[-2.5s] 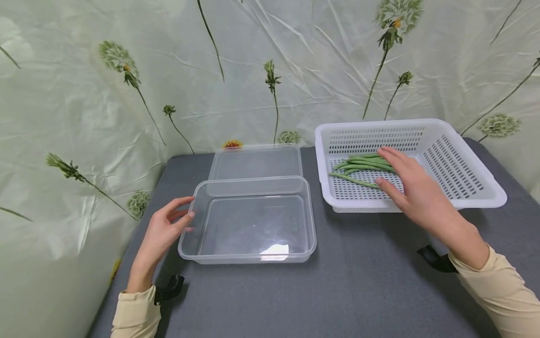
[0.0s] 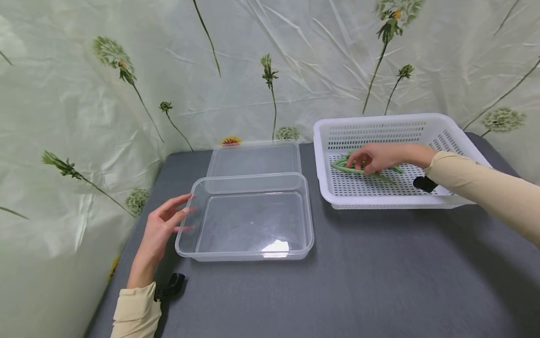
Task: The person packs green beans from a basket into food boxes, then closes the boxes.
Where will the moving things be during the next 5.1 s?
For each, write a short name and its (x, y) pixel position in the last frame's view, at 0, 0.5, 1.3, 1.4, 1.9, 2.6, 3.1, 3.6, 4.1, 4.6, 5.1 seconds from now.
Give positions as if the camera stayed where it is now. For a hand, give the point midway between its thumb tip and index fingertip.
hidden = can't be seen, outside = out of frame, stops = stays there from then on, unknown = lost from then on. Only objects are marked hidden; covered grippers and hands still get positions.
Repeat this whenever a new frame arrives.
green bean: (362, 172) (371, 161) (375, 155) (373, 155) (362, 157) (333, 171) (306, 184) (279, 197) (272, 208) (265, 225) (265, 225)
right hand: (357, 172) (362, 157) (370, 147) (369, 148) (360, 151) (331, 163) (302, 176) (274, 191) (266, 202) (271, 199) (291, 189)

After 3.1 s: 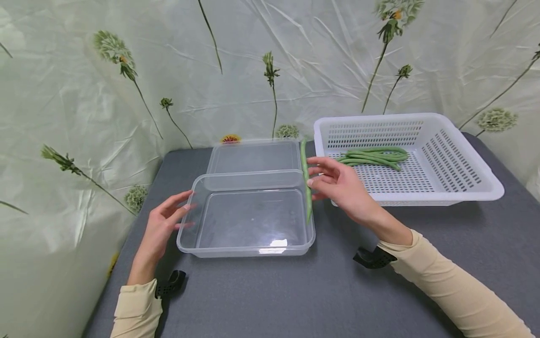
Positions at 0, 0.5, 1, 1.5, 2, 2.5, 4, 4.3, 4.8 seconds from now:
green bean: (307, 181) (280, 194) (273, 205) (266, 222) stops
right hand: (305, 173) (276, 187) (268, 198) (274, 196) (294, 185) (322, 173) (369, 152) (367, 156) (366, 162)

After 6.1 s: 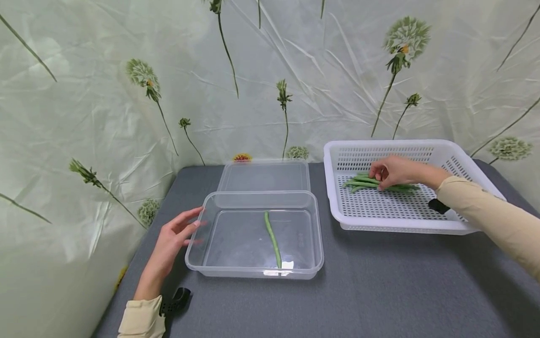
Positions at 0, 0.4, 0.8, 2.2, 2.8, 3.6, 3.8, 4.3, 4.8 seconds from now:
green bean: (385, 183) (385, 180) (388, 177) (344, 174) (294, 208) (292, 238) stops
right hand: (375, 185) (375, 182) (380, 173) (338, 167) (286, 203) (282, 216) (281, 215) (293, 207) (324, 191)

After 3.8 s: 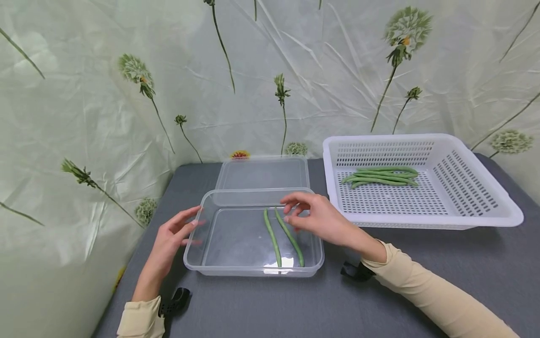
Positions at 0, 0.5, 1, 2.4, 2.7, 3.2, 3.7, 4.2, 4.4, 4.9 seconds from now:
right hand: (280, 213) (292, 205) (324, 188) (368, 171) (368, 169) (365, 174) (366, 175) (364, 183) stops

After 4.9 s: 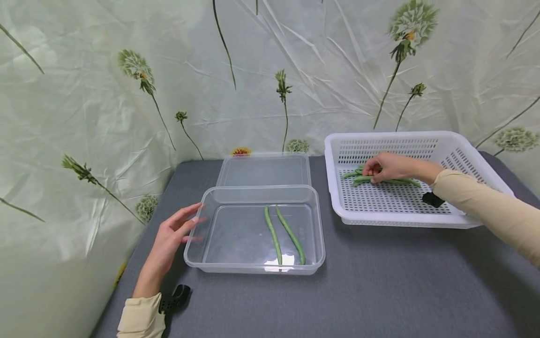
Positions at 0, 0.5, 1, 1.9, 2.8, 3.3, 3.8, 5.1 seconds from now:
green bean: (383, 178) (384, 173) (388, 164) (382, 158) (361, 166) (330, 179) (298, 201) (281, 236)
right hand: (368, 181) (371, 171) (379, 153) (376, 148) (356, 156) (328, 171) (290, 192) (286, 209)

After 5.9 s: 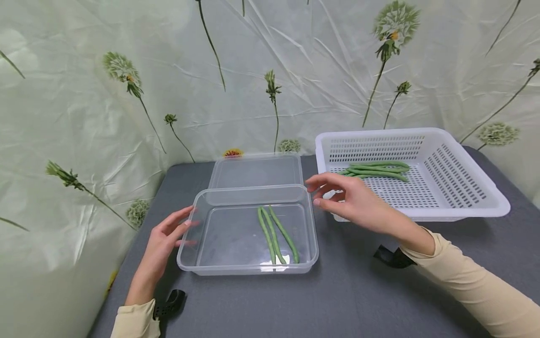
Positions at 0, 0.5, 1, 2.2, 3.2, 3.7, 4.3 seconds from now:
right hand: (308, 195) (337, 178) (352, 167) (372, 161) (369, 173) (370, 170) (373, 160)

